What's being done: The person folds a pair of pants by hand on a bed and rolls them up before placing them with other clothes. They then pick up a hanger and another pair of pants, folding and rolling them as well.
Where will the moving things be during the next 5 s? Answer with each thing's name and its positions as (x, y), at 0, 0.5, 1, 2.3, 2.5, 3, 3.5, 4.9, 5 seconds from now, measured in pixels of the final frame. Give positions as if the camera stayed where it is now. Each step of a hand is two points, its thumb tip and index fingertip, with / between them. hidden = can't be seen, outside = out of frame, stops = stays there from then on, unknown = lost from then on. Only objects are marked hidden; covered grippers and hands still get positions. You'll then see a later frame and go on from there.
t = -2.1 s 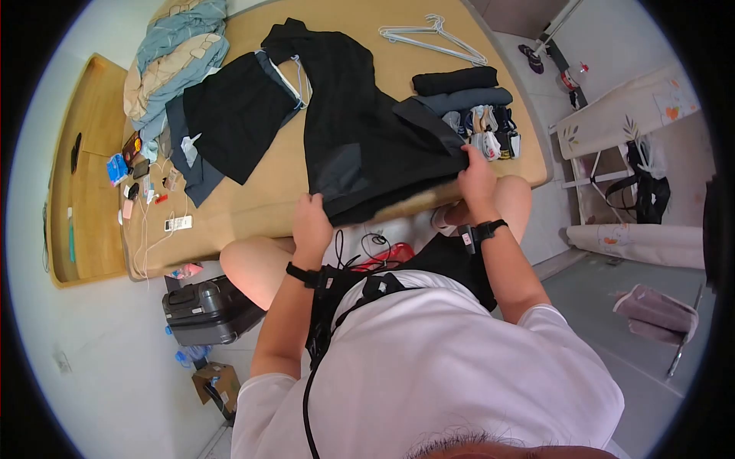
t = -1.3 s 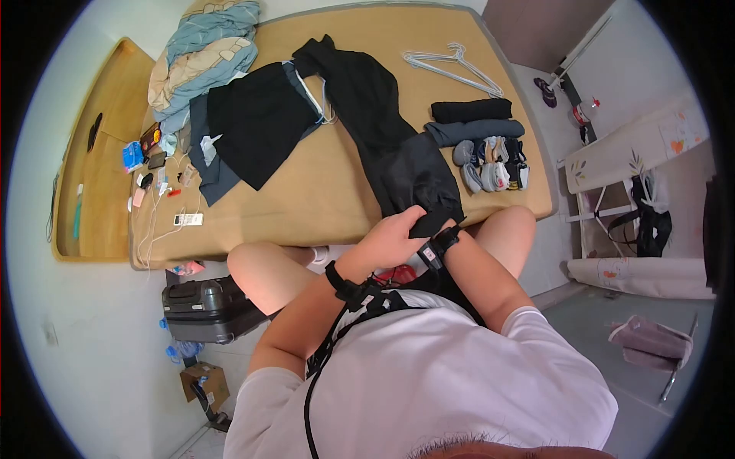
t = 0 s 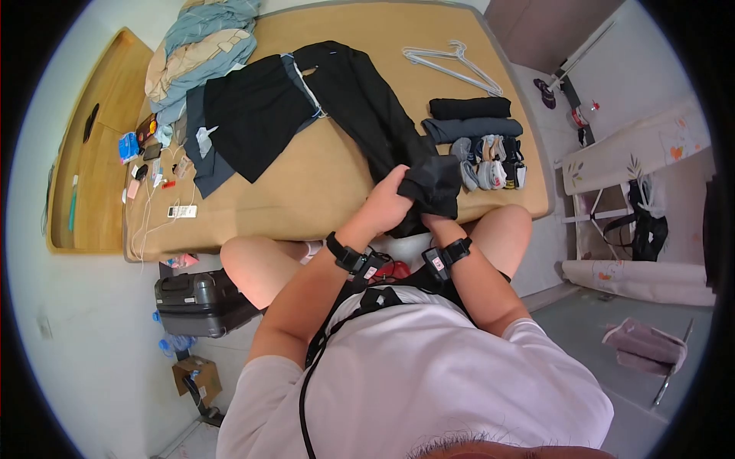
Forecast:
black pants: (393, 140) (384, 141) (389, 148) (397, 157) (402, 158) (405, 160) (405, 168) (359, 169) (357, 170)
left hand: (420, 191)/(421, 177) (401, 192)/(402, 180) (416, 213)/(415, 200) (407, 212)/(400, 187) (402, 200)/(400, 175) (407, 198)/(411, 176) (392, 176)/(412, 181) (225, 155)/(219, 152) (296, 155)/(289, 142)
right hand: (407, 188)/(414, 165) (404, 195)/(407, 173) (407, 186)/(406, 175) (408, 183)/(403, 173) (413, 184)/(403, 174) (419, 180)/(407, 169) (407, 176)/(393, 172) (386, 212)/(383, 208) (381, 215)/(375, 211)

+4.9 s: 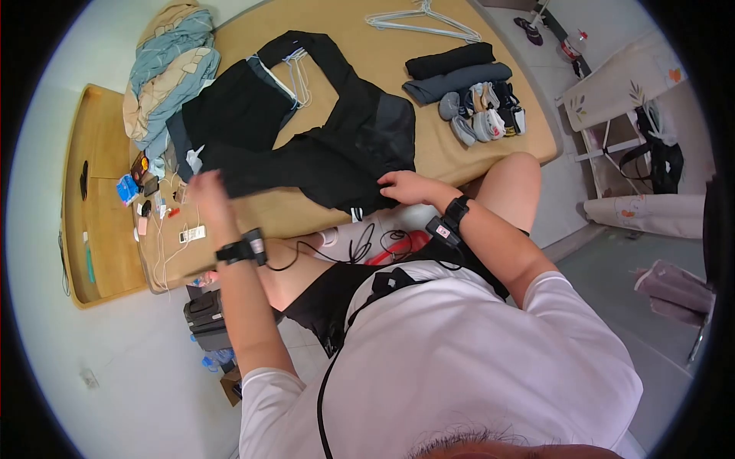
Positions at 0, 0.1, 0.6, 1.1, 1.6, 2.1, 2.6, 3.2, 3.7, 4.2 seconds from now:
black pants: (345, 151) (343, 152) (372, 130) (369, 147) (368, 144) (383, 145) (392, 146) (393, 147) (400, 157) (410, 164)
left hand: (211, 174)/(205, 172) (278, 155)/(269, 143) (358, 138)/(354, 132) (402, 190)/(393, 188) (403, 206)/(391, 200) (387, 156)/(374, 131) (381, 164)/(383, 142) (417, 188)/(415, 160) (398, 164)/(393, 149) (404, 173)/(396, 153)
right hand: (383, 188)/(381, 184) (378, 192)/(373, 189) (369, 198)/(359, 185) (368, 153)/(359, 130) (379, 152)/(374, 125) (380, 159)/(374, 132) (396, 150)/(396, 124) (400, 162)/(404, 139) (394, 161)/(400, 143) (399, 169)/(408, 147)

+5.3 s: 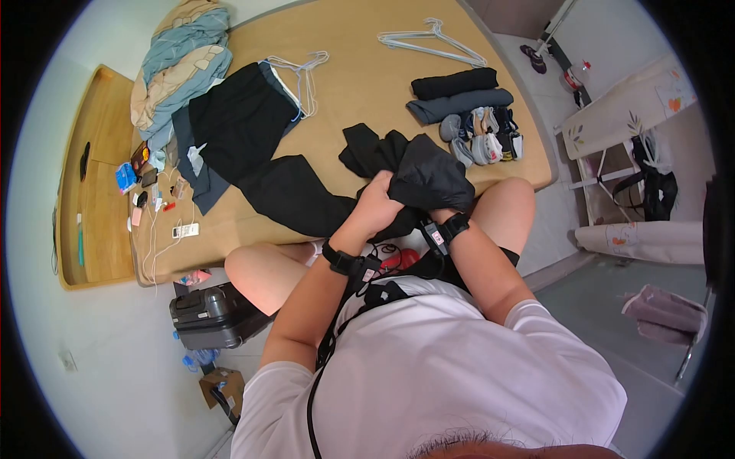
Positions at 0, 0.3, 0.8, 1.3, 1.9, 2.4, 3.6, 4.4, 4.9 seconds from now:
black pants: (408, 178) (408, 179) (408, 175) (404, 180) (416, 182) (395, 188) (361, 137) (354, 167) (370, 171)
left hand: (412, 194)/(410, 180) (409, 186)/(407, 170) (410, 184)/(407, 168) (403, 173)/(420, 174) (419, 187)/(421, 172) (380, 168)/(396, 170) (325, 103)/(327, 77) (403, 231)/(413, 219) (328, 163)/(335, 169)
right hand: (405, 179)/(412, 161) (407, 176)/(409, 156) (402, 180)/(409, 159) (406, 183)/(404, 165) (420, 174)/(413, 160) (406, 195)/(400, 184) (489, 130)/(487, 125) (382, 182)/(387, 169) (435, 172)/(432, 157)

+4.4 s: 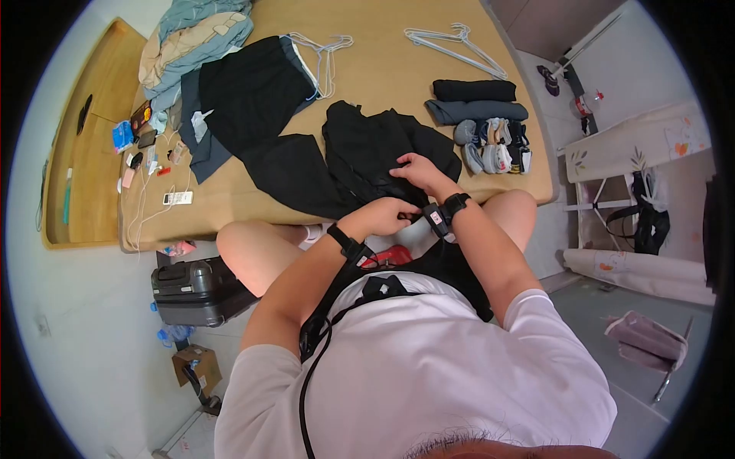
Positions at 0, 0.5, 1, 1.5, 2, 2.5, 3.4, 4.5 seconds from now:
black pants: (367, 155) (382, 161) (373, 157) (376, 148) (384, 216) (375, 179) (361, 129) (360, 130)
left hand: (409, 225)/(419, 216) (339, 147)/(344, 155) (298, 126)/(299, 114) (278, 142)/(287, 136) (278, 193)/(281, 201) unknown
right hand: (393, 174)/(398, 162) (448, 172)/(447, 158) (482, 146)/(483, 141) (484, 136)/(469, 129) (474, 179)/(475, 175) unknown

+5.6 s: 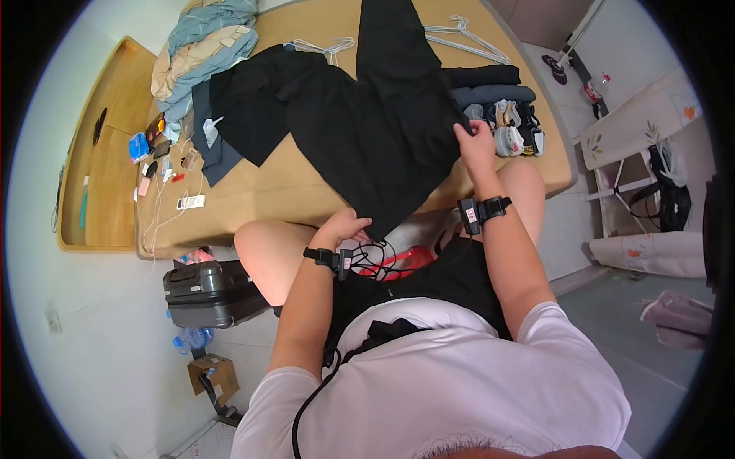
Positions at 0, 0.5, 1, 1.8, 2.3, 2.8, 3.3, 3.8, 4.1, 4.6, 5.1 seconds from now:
black pants: (370, 138) (373, 126) (398, 144) (396, 122) (348, 119) (347, 133) (349, 144) (346, 146) (346, 148) (342, 142) (342, 143)
left hand: (371, 220)/(368, 225) (357, 174)/(343, 188) (418, 89)/(407, 69) (411, 48)/(398, 34) (273, 67)/(260, 66) (269, 73)/(249, 72) (363, 214)/(360, 227) (372, 218)/(368, 220) (380, 220)/(380, 217) (351, 208)/(370, 212) (357, 209)/(368, 210)
right hand: (457, 124)/(468, 124) (436, 148)/(441, 125) (422, 203)/(399, 184) (429, 197)/(405, 185) (392, 217)/(375, 207) (388, 237)/(374, 226) (418, 184)/(425, 177) (415, 198)/(420, 195) (418, 190)/(420, 185) (416, 217)/(407, 176) (418, 199)/(408, 184)

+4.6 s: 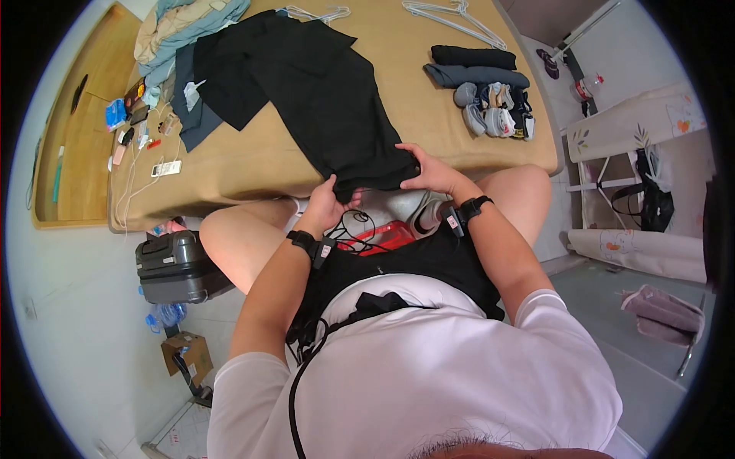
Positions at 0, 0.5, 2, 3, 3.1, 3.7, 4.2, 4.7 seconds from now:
black pants: (331, 106) (331, 106) hidden hidden hidden (356, 41) (362, 56) (361, 63)
right hand: (404, 187)/(397, 145) (407, 169)/(397, 154) unknown

